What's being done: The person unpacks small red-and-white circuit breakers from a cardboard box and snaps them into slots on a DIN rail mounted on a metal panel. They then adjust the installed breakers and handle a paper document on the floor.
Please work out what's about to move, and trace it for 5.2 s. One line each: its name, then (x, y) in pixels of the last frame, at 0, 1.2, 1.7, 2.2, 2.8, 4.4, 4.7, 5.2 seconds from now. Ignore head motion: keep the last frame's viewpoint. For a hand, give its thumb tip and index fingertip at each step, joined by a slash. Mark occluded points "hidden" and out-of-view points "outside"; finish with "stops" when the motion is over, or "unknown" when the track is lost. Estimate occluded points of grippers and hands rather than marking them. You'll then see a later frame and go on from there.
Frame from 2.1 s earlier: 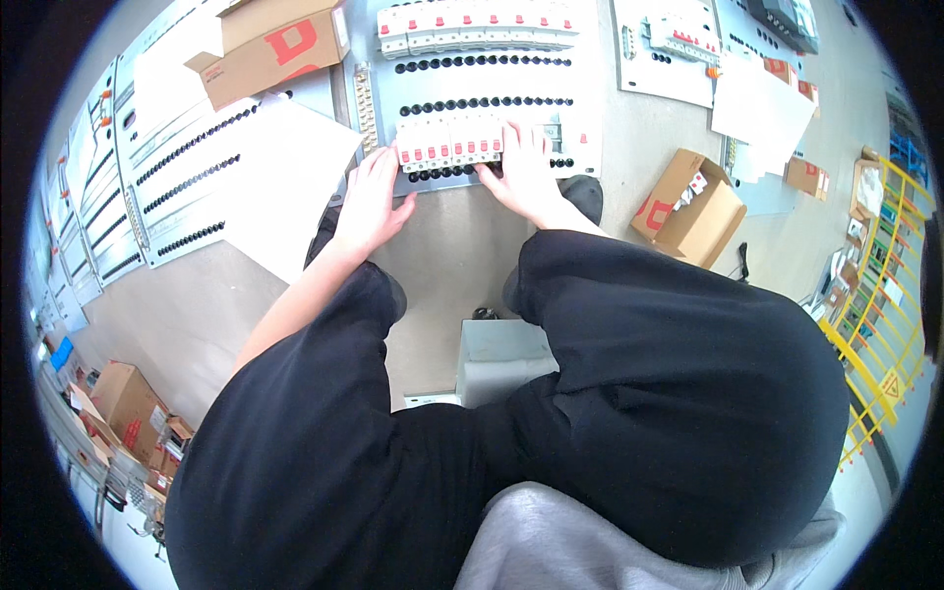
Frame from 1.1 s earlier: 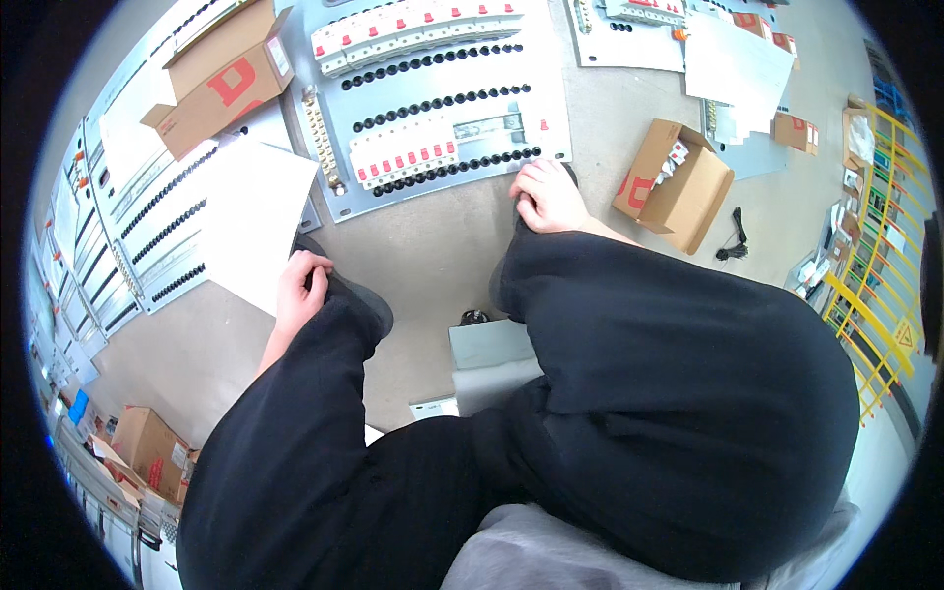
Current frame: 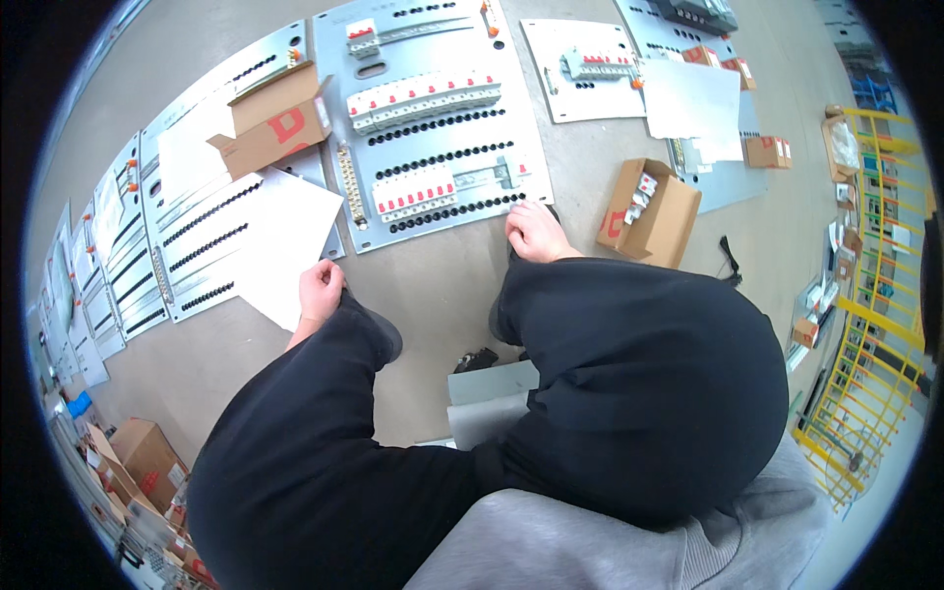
right hand: (514, 233)/(515, 234) (503, 117)/(494, 77) (494, 113)/(494, 74) (475, 116)/(458, 60) (480, 114)/(469, 72) (476, 119)/(465, 73) (469, 118)/(462, 69) (464, 118)/(456, 78)

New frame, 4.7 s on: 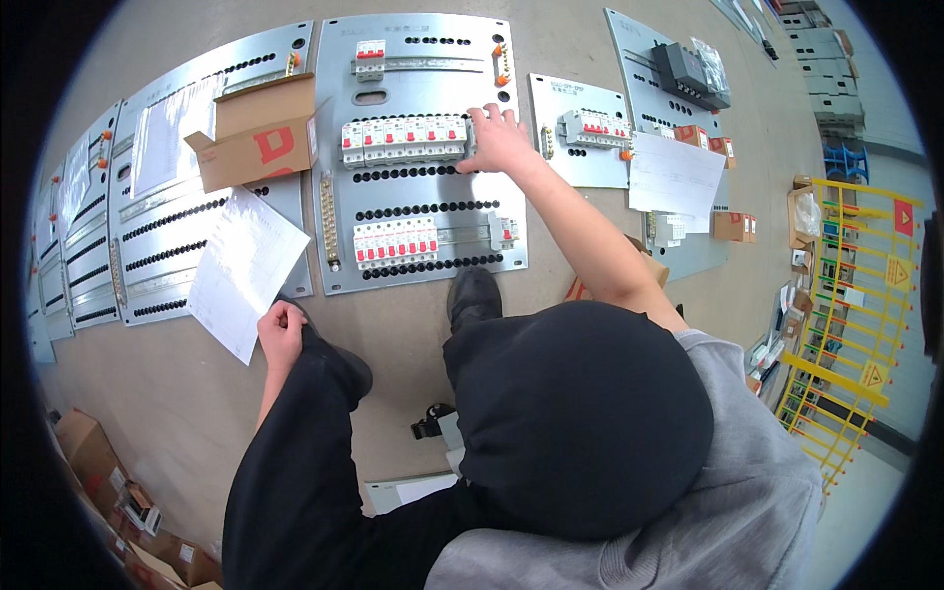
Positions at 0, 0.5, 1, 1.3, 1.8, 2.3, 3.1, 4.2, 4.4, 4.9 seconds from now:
right hand: (464, 166)/(468, 112) (459, 164)/(461, 120) (456, 165)/(454, 110) (437, 155)/(432, 111) (445, 171)/(441, 126) (444, 163)/(442, 122) (462, 163)/(449, 112) (434, 170)/(431, 125) (435, 162)/(435, 117) (399, 165)/(395, 108)

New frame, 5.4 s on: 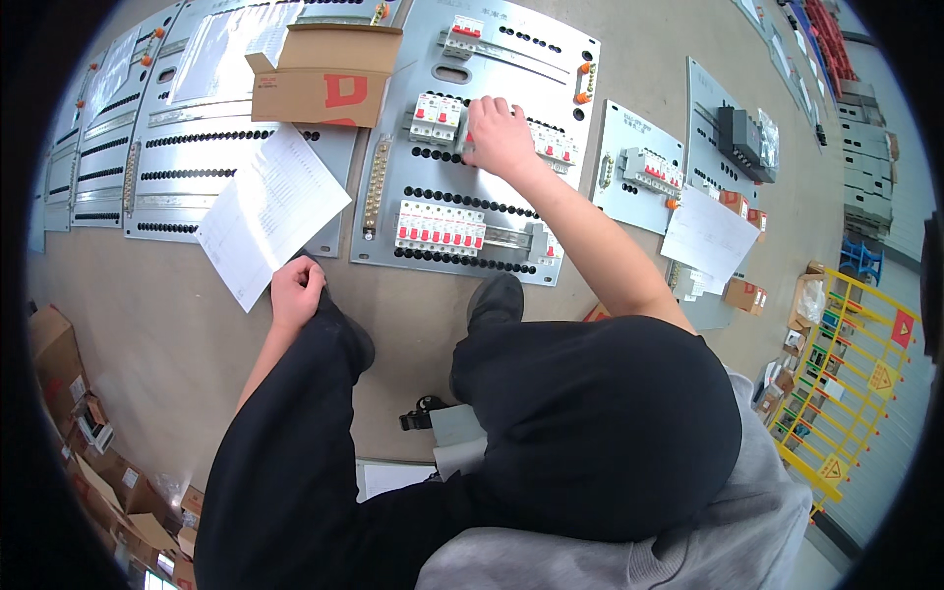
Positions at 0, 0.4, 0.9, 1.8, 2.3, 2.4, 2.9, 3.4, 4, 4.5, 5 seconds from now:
right hand: (471, 157)/(477, 111) (463, 152)/(477, 89) (449, 134)/(463, 92) (450, 148)/(460, 96) (426, 131)/(427, 90) (426, 117)/(434, 76) (433, 139)/(439, 91) (475, 148)/(490, 99) (545, 141)/(577, 146) (423, 143)/(416, 113) (537, 94)/(575, 69)

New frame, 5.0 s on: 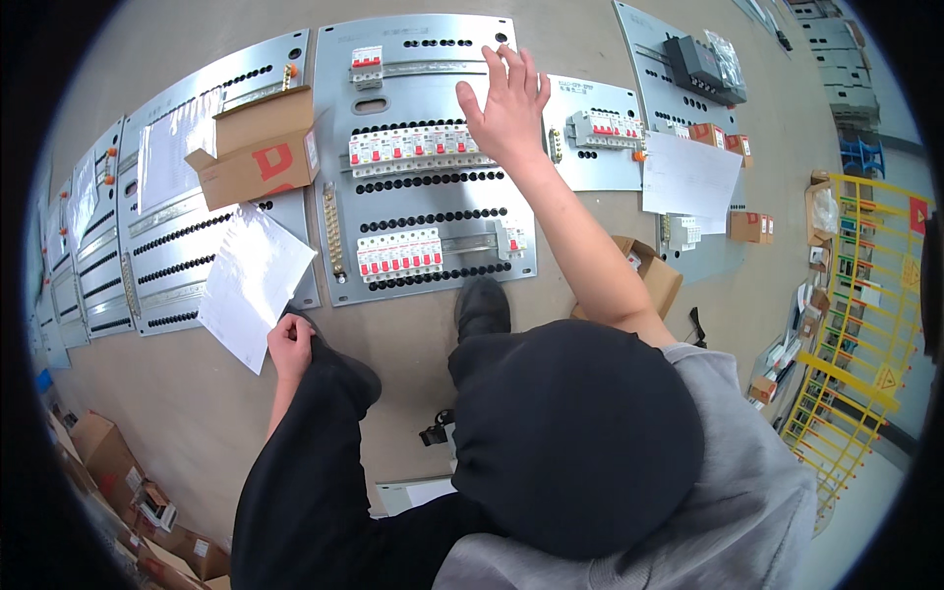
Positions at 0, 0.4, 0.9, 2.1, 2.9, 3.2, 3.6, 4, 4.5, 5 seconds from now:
right hand: (455, 99)/(484, 61) (458, 126)/(473, 113) (465, 130)/(476, 132) (507, 129)/(506, 109) (513, 139)/(498, 109) (516, 141)/(497, 110) (518, 143)/(505, 114) (516, 141)/(511, 111) (529, 130)/(518, 111) (385, 172)/(361, 134)

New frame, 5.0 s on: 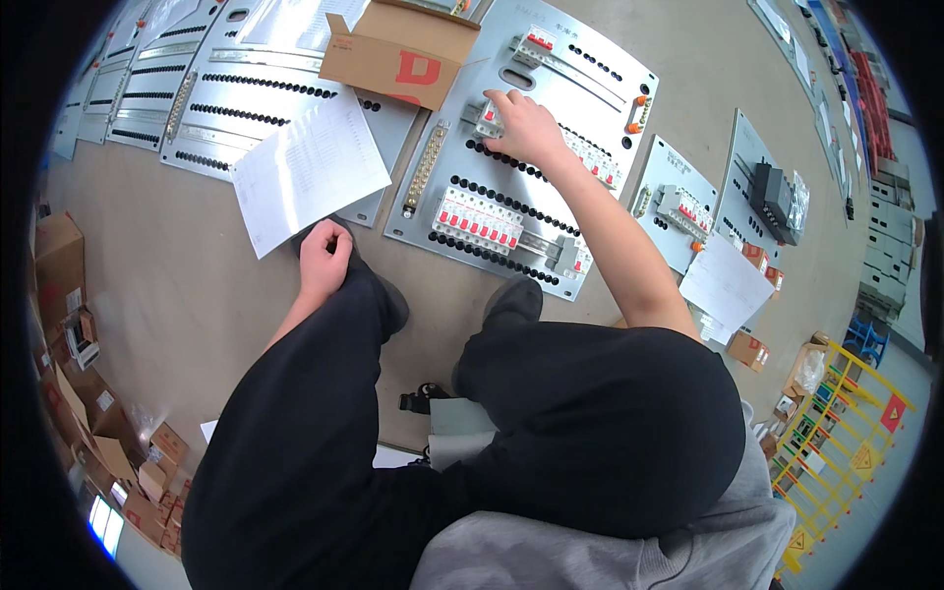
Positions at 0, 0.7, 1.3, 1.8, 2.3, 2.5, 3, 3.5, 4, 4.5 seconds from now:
left hand: (345, 235)/(343, 241) (346, 235)/(344, 241) (345, 234)/(344, 240) (345, 235)/(343, 242) (344, 236)/(343, 242) (342, 237)/(341, 243) (342, 236)/(341, 241) (341, 237)/(340, 243) (340, 234)/(340, 241) (325, 245)/(325, 246)
right hand: (492, 141)/(489, 96) (491, 142)/(487, 98) (507, 149)/(523, 112) (520, 155)/(534, 117) (539, 165)/(557, 128) (557, 175)/(573, 139) (572, 183)/(583, 141) (587, 195)/(601, 154) (590, 198)/(617, 159) (588, 210)/(609, 192)

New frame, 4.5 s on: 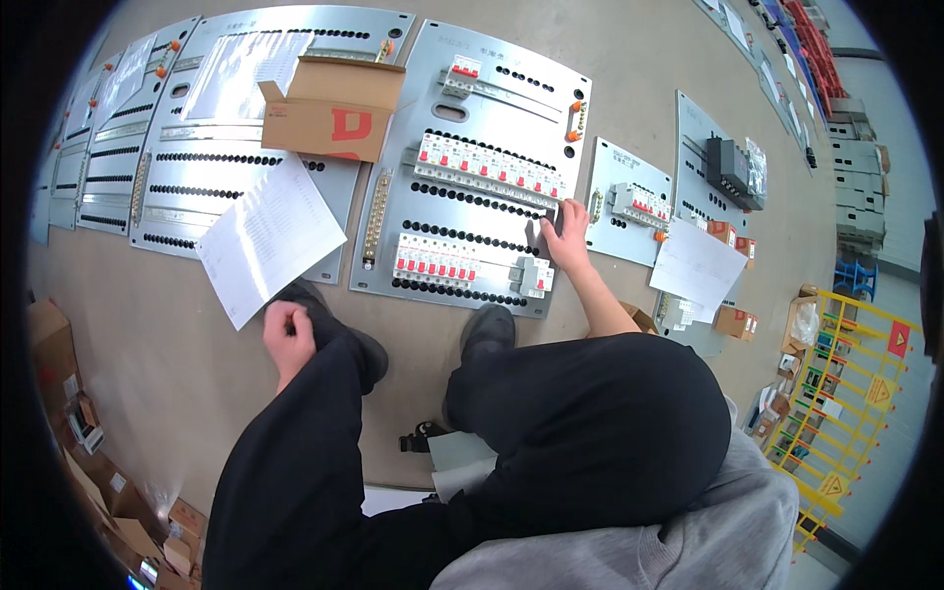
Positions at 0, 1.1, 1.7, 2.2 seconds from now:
white paper document: (268, 237) (235, 249) (129, 318) hidden
left hand: (295, 308)/(295, 310) (234, 360)/(236, 343) (204, 417)/(211, 415) outside
right hand: (542, 223)/(560, 201) (540, 216)/(557, 198) (540, 212)/(553, 192) (639, 315)/(650, 311)

